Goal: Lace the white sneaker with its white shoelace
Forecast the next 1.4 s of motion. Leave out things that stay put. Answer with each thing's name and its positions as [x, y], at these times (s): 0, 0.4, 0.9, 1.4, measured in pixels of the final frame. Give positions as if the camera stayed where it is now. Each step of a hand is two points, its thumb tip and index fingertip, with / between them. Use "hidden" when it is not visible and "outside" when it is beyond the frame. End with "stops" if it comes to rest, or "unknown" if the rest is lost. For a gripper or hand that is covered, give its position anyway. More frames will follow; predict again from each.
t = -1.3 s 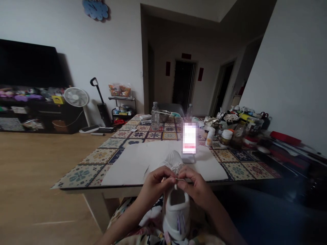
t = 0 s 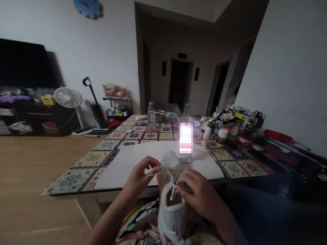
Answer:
white shoelace: [171, 180] [178, 193] [169, 188] [174, 184]
left hand: [162, 169]/[160, 171] [171, 185]/[171, 185] [167, 191]/[163, 197] [111, 205]/[110, 210]
right hand: [175, 189]/[176, 188] [207, 228]/[199, 231] [174, 190]/[175, 193] [220, 168]/[216, 177]

